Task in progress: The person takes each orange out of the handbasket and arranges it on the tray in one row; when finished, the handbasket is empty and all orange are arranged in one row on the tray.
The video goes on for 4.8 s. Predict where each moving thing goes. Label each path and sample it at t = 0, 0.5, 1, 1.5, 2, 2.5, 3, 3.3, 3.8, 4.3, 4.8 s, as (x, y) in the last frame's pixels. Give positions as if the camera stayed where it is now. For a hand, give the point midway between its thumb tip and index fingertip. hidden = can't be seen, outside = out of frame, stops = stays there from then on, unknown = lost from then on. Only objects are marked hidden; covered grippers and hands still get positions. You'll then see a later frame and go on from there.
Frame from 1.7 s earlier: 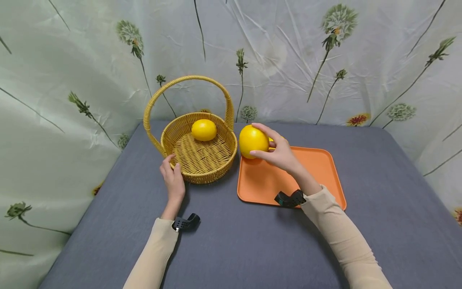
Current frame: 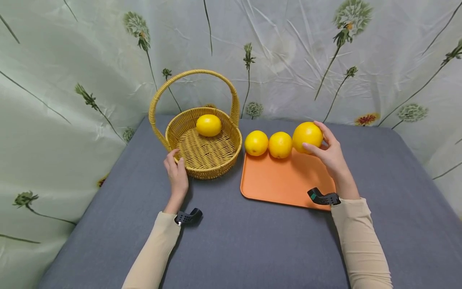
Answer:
orange: (308, 137) (310, 141) (307, 146) (307, 148) stops
right hand: (308, 133) (311, 134) (309, 138) (308, 141) (306, 141) (307, 142) stops

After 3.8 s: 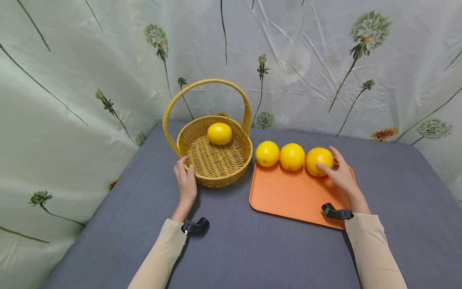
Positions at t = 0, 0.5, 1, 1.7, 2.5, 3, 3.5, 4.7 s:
right hand: (324, 155) (323, 154) (323, 152) (331, 148) (322, 139) (299, 136) (277, 131) (224, 131)

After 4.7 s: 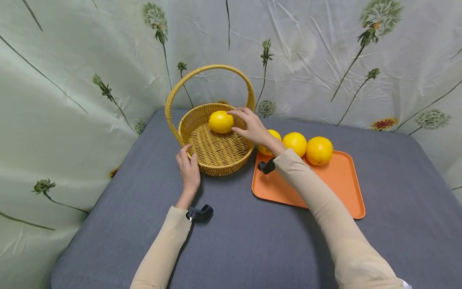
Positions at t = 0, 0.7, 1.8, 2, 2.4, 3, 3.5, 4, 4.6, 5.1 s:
orange: (221, 122) (220, 122) (221, 123) (223, 125) (226, 131) (227, 125) (236, 126) (246, 133) (257, 138) (271, 138)
right hand: (227, 120) (216, 120) (214, 126) (214, 128) (217, 133) (218, 128) (228, 128) (238, 135) (250, 139) (265, 139)

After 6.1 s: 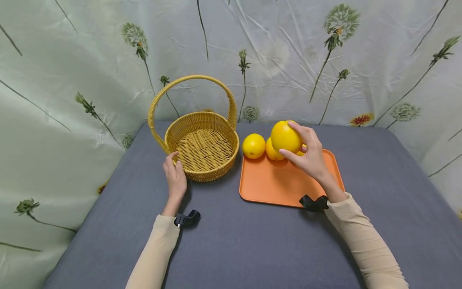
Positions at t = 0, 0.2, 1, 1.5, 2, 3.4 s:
orange: (287, 137) (298, 137) (327, 140) (331, 145) (328, 152) (327, 151)
right hand: (284, 137) (296, 137) (329, 135) (333, 139) (329, 144) (327, 151)

